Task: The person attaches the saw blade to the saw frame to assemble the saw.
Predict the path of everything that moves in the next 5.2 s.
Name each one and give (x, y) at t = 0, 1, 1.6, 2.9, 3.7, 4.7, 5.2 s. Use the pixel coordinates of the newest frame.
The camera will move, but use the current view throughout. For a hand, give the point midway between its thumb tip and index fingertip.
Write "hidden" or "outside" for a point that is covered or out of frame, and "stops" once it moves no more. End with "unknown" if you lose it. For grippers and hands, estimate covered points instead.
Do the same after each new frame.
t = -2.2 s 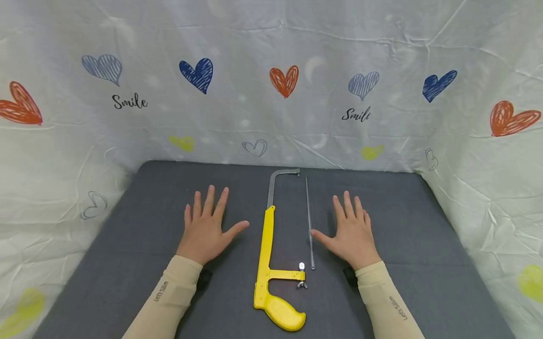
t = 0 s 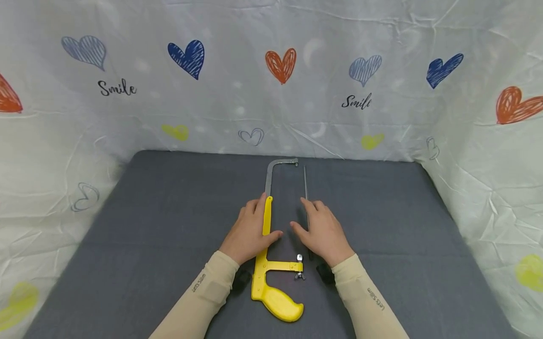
thin metal saw blade: (305, 192) (305, 192) (305, 192) (304, 207) stops
right hand: (281, 210) (288, 214) (289, 223) (293, 229) (292, 229) (292, 222) (291, 221)

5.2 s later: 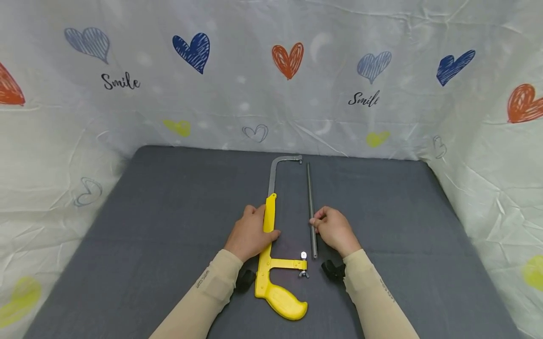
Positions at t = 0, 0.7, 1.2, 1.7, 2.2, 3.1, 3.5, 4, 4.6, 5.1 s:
left hand: (257, 216) (257, 217) (257, 216) (257, 216) (257, 216) (257, 215) (257, 215) (257, 215) (257, 216) (254, 235)

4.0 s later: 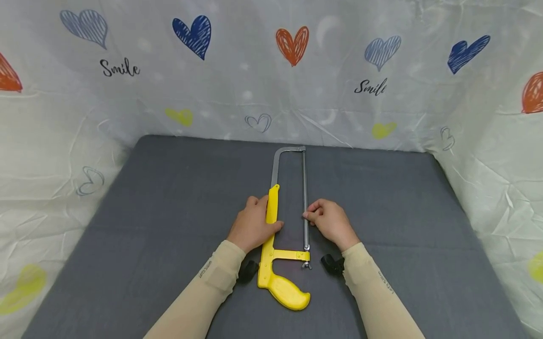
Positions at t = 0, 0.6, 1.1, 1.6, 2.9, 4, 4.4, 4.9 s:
left hand: (259, 207) (259, 208) (256, 227) (256, 228) (257, 224) stops
right hand: (289, 212) (290, 212) (290, 212) (296, 239) (289, 266) stops

